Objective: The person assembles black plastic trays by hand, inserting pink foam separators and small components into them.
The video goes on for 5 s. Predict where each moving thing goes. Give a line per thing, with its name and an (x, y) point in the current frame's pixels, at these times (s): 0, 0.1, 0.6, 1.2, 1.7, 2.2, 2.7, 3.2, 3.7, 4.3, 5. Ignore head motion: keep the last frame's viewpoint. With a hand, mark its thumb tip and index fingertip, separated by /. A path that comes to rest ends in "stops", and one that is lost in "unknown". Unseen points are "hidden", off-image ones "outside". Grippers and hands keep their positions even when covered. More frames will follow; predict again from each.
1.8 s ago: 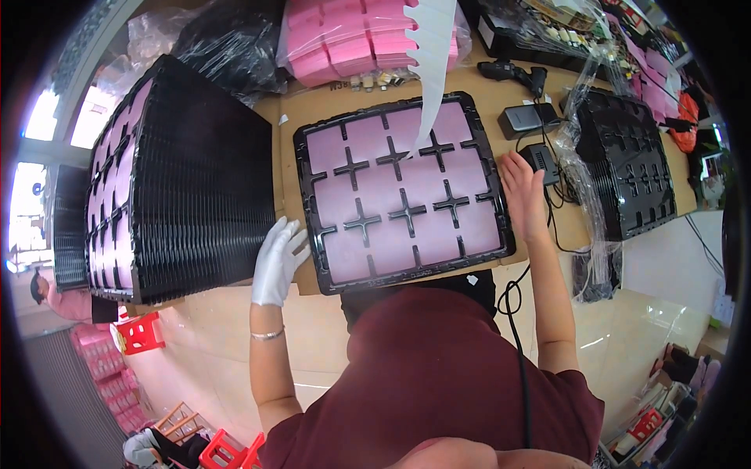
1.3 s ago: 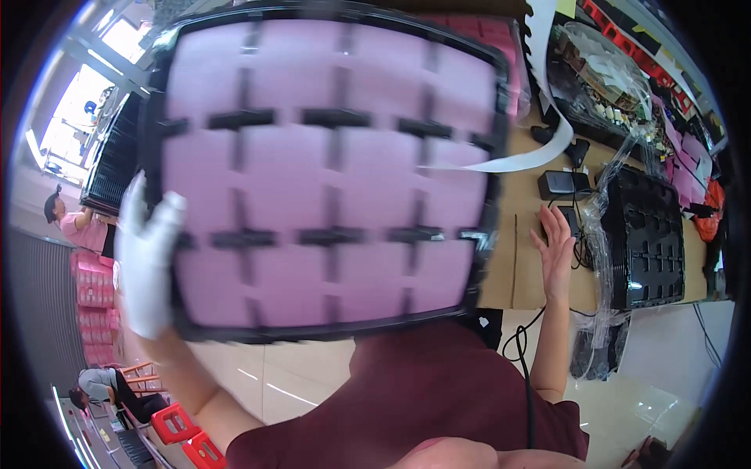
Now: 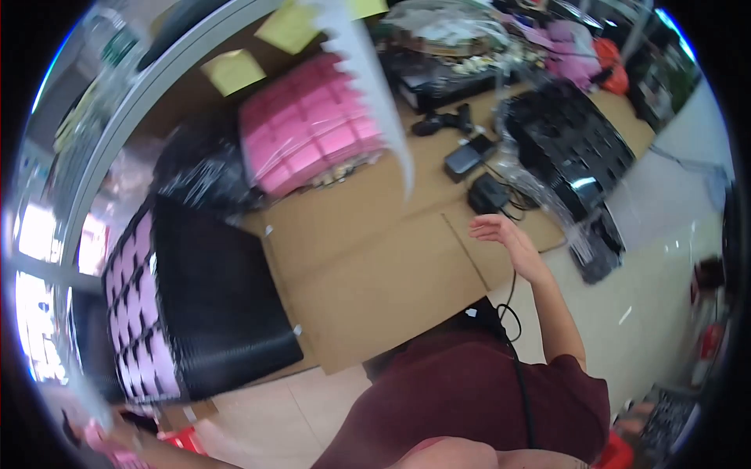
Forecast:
stack of empty black trays: (571, 143) (571, 143) (571, 143) (569, 145) (565, 128) (602, 159) (626, 235) (431, 262) (382, 251) (370, 242) (379, 235)
clear plastic wrap: (522, 170) (522, 170) (522, 170) (522, 170) (522, 170) (522, 170) (522, 170) (522, 170) (522, 170) (522, 170) (554, 152)
left hand: (111, 345)/(119, 319) (155, 326)/(176, 298) (554, 191)/(556, 190) (540, 164)/(539, 172) (579, 155)/(584, 167) (604, 177)/(610, 187) (557, 274)/(565, 275) (326, 361)/(331, 354) (299, 337)/(300, 333) (290, 318)/(293, 309) (271, 351)/(240, 324)
right hand: (503, 222)/(476, 219) (546, 212)/(518, 215) (597, 208)/(581, 209) (598, 199)/(575, 206) (602, 195)/(581, 194) unknown

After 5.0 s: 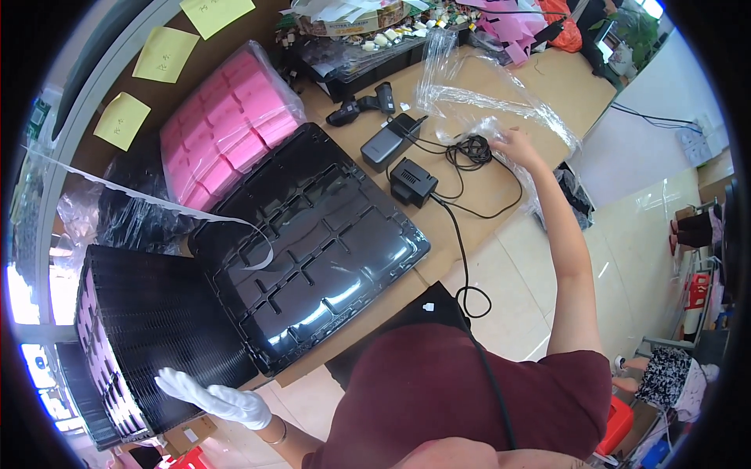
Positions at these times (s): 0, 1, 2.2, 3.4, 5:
clear plastic wrap: (499, 121) (591, 146) (603, 208) (492, 258) (492, 258)
long white notched adhesive strip: (153, 202) (153, 202) (153, 202) (153, 202) (170, 209)
left hand: (208, 383)/(176, 363) (321, 305)/(305, 275) (549, 176)/(557, 173) (352, 332)/(311, 281) (188, 235)/(190, 267)
right hand: (488, 148)/(500, 131) (605, 172)/(609, 162) (534, 227)/(565, 177) (568, 181)/(571, 181) (273, 267)/(262, 260)

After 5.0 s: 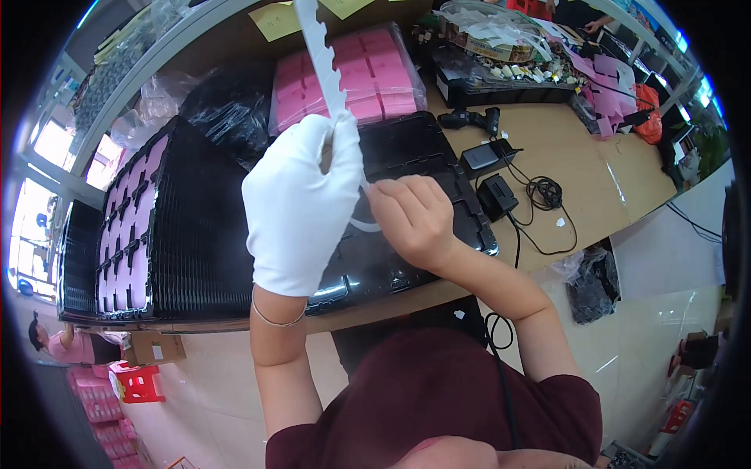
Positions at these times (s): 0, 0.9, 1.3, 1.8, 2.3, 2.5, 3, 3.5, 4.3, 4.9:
long white notched adhesive strip: (334, 100) (155, 247) (175, 227) (190, 206) (224, 188) (233, 180) (240, 151) (411, 124) stops
small white adhesive tab: hidden hidden hidden (350, 143) (399, 143) (413, 144) stops
small white adhesive tab: hidden hidden hidden hidden hidden hidden (297, 287) (322, 288) stops
small white adhesive tab: hidden hidden hidden hidden hidden hidden hidden hidden (456, 234) (535, 181)
left hand: (347, 125)/(327, 154) (161, 251)/(170, 243) (185, 228)/(195, 228) (195, 204)/(208, 211) (228, 197)/(239, 198) (237, 195)/(248, 198) (236, 161)/(238, 155) (243, 230)/(241, 216) (281, 279)/(290, 269) (278, 274)/(263, 253)
right hand: (378, 202)/(376, 190) (300, 168)/(302, 160) (268, 190)/(265, 188) (367, 144)/(370, 140) (346, 142)/(344, 147) (273, 201)/(286, 198) (304, 288)/(318, 271) (329, 268)/(337, 253) (456, 235)/(462, 226) (526, 174)/(523, 162)

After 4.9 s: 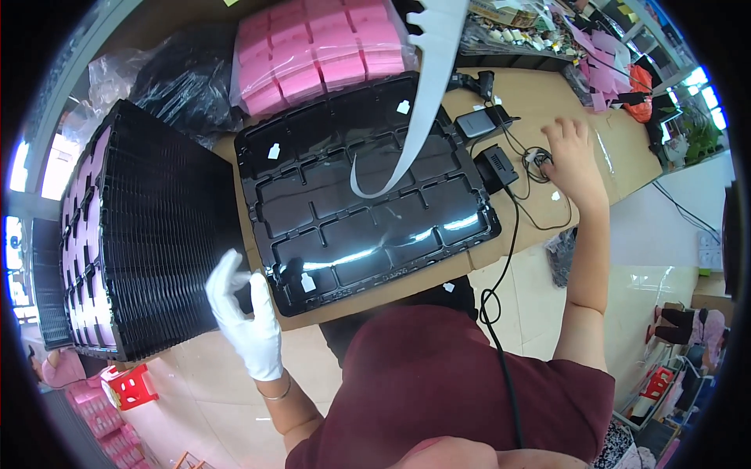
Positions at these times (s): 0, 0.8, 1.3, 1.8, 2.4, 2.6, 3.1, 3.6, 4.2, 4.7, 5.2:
long white notched adhesive strip: (432, 76) (226, 68) (223, 77) (160, 95) (455, 48) stops
torn white backing strip: hidden hidden hidden (458, 225) (452, 205) (449, 206) (458, 212) (464, 207) (453, 202) (454, 201) (452, 196)
left hand: (258, 273)/(237, 250) (316, 81)/(318, 46) (296, 92)/(293, 50) (175, 177)/(139, 128) (301, 279)/(298, 261) (293, 280)/(293, 263) (301, 282)/(306, 268) (304, 290)/(313, 273) (305, 294)/(315, 275) (309, 290)/(322, 273) (310, 293)/(326, 275)
right hand: (531, 149)/(529, 135) (438, 168)/(343, 156) (354, 160)/(330, 183) (477, 139)/(451, 137) (468, 221)/(461, 208) (472, 225)/(456, 208) (476, 225)/(472, 218) (479, 226)/(471, 216) (474, 218)/(461, 200) (478, 220)/(465, 207) (474, 219)/(459, 204)

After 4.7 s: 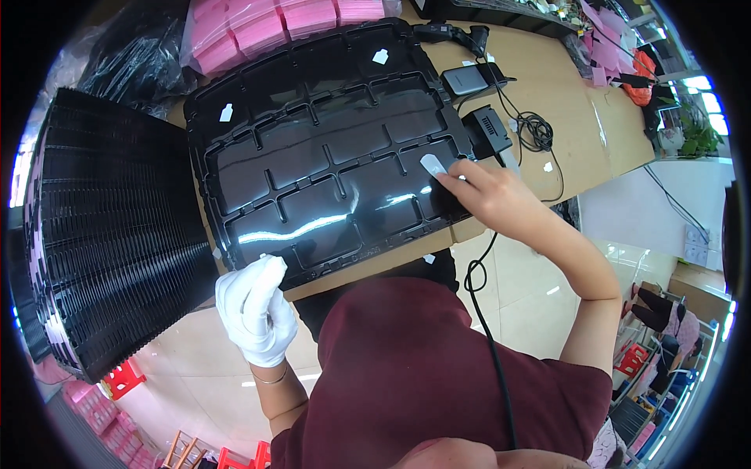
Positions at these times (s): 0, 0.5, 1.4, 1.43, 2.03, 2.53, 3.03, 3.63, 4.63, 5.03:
torn white backing strip: (435, 168) (433, 161) (433, 164) (433, 164) (446, 143) outside hidden hidden hidden hidden
small white adhesive tab: (380, 56) (380, 56) (380, 56) (380, 56) (380, 56) (380, 56) (380, 56) hidden (384, 62) (391, 31)
left hand: (268, 279)/(279, 262) (271, 282)/(285, 264) (270, 281)/(284, 262) (270, 282)/(284, 262) (274, 283)/(290, 265) (261, 284)/(272, 256) (257, 267)/(261, 233) (271, 266)/(281, 242) (256, 269)/(260, 246) (257, 267)/(261, 244)
right hand: (463, 190)/(449, 174) (458, 188)/(442, 171) (463, 193)/(438, 172) (464, 194)/(438, 173) (454, 130)/(461, 141) outside outside (388, 68)/(384, 47) (386, 53)/(396, 50) (400, 25)/(398, 26)

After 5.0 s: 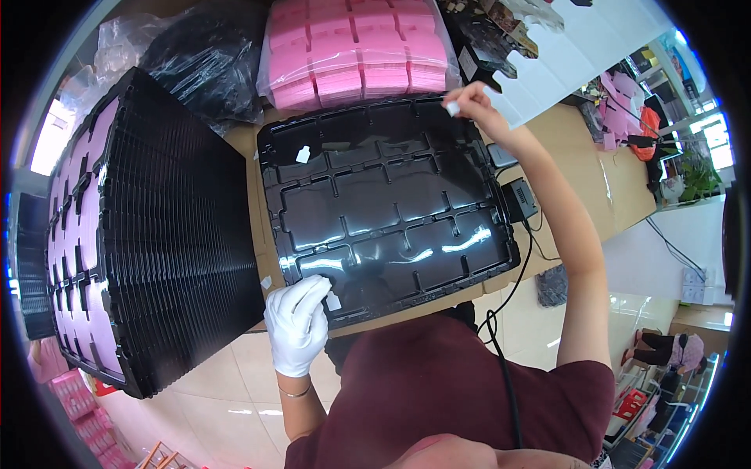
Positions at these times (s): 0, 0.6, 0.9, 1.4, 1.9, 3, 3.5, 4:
left hand: (314, 302)/(327, 282) (306, 310)/(315, 292) (303, 310)/(312, 291) (298, 311)/(311, 292) (297, 315)/(310, 296) (302, 329)/(310, 310) stops
right hand: (457, 100)/(454, 100) (307, 159)/(312, 149) (314, 158)/(319, 142) (312, 162)/(316, 146) (315, 150)/(319, 143) (335, 283)/(333, 276) (343, 293)/(341, 282) (337, 295)/(338, 288)

